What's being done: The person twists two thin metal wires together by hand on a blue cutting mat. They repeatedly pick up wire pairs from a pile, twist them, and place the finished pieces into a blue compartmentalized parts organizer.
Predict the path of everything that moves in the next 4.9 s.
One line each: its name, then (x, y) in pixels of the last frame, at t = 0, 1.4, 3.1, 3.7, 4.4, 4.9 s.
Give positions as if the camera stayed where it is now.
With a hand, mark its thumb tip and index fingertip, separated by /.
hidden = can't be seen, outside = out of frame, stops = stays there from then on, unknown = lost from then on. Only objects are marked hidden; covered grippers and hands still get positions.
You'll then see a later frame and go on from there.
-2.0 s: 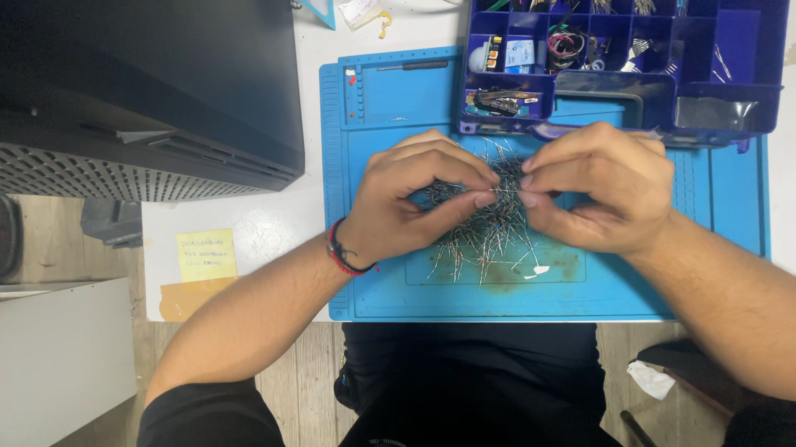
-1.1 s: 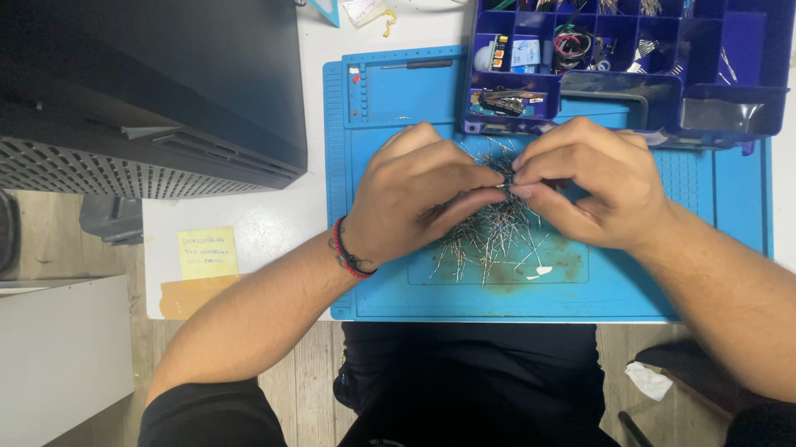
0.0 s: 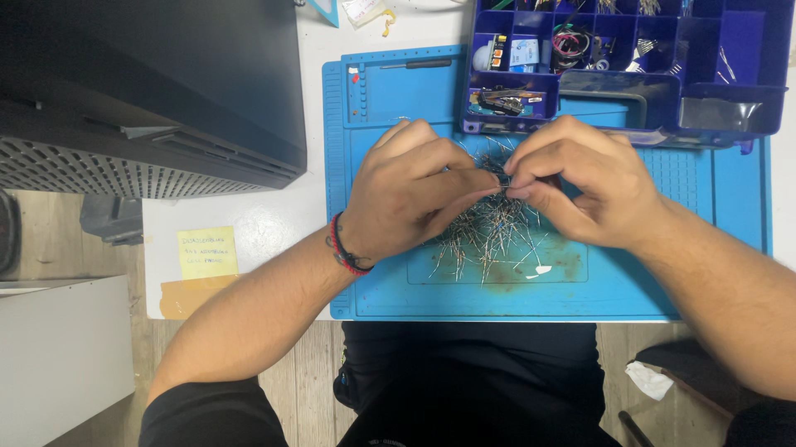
thin metal wire piece: (504, 187) (488, 197) hidden hidden hidden hidden
left hand: (493, 187)/(491, 182) (500, 211)/(478, 202) (474, 177)/(480, 171) (471, 194)/(476, 188) (492, 225)/(486, 222) (505, 246)/(479, 225)
right hand: (517, 180)/(516, 184) (483, 221)/(497, 166) unknown

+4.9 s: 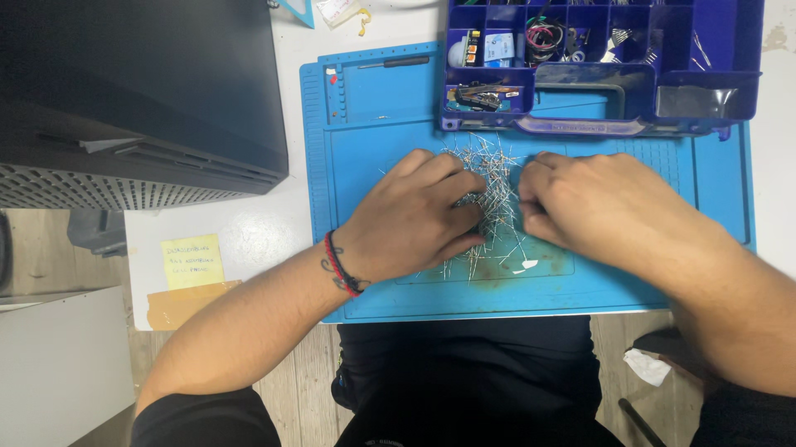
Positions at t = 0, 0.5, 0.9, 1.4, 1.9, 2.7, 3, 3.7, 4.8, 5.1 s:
thin metal wire piece: hidden hidden (484, 193) (498, 154) hidden hidden hidden hidden hidden hidden
left hand: (490, 242)/(463, 222) (490, 219)/(455, 206) (485, 198)/(465, 193) (466, 183)/(463, 191) (469, 187)/(464, 194) (470, 188)/(464, 195) (470, 187)/(463, 196) (469, 183)/(466, 191) (472, 183)/(475, 175) (466, 174)/(469, 171)
right hand: (538, 217)/(549, 210) (506, 215)/(514, 206) (498, 197)/(506, 186) (523, 146)/(528, 144) outside outside outside (617, 67)/(603, 37) (489, 168)/(515, 170) (493, 162)/(517, 161)

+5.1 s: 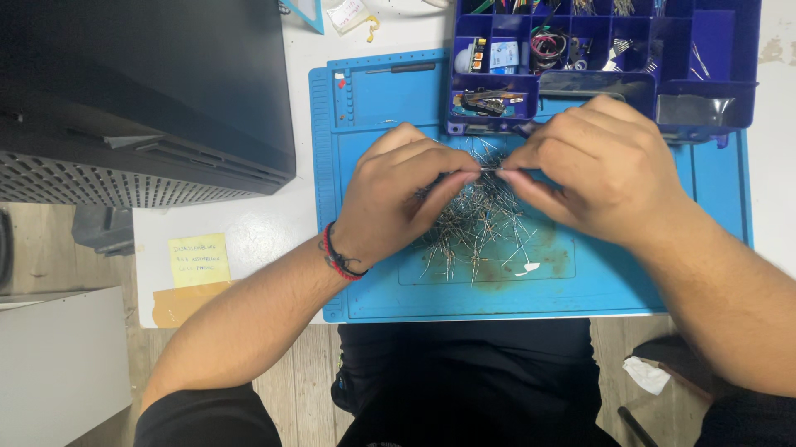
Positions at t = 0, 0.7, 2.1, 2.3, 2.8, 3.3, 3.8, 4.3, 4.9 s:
thin metal wire piece: hidden hidden (483, 177) (483, 171) (477, 172) (478, 179) (469, 159) (478, 174) (477, 173)
left hand: (472, 175)/(475, 173) (486, 194)/(478, 187) (484, 195)/(483, 170) (478, 183)/(483, 168) (473, 176)/(472, 170) (472, 179)/(473, 176) (466, 163)/(467, 160) (476, 182)/(475, 178) (479, 184)/(478, 171)
right hand: (498, 164)/(521, 164) outside/(714, 9) (485, 181)/(490, 171) (488, 174)/(494, 165) (476, 181)/(492, 167) (492, 165)/(489, 169) (531, 150)/(526, 152) (484, 187)/(488, 142) (474, 197)/(477, 140)

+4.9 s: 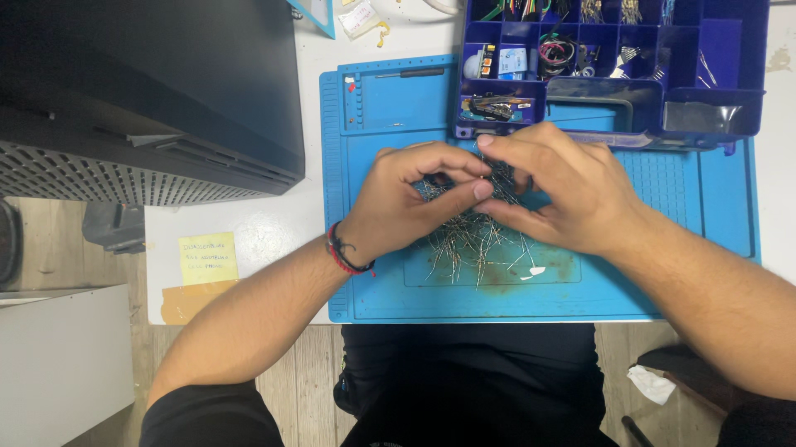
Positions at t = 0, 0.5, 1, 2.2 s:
left hand: (487, 188)/(487, 175) (484, 185)/(484, 183) (484, 185)/(488, 185) (487, 202)/(496, 194)
right hand: (481, 201)/(486, 145) (477, 207)/(481, 152) (478, 200)/(482, 150) (503, 180)/(496, 174)

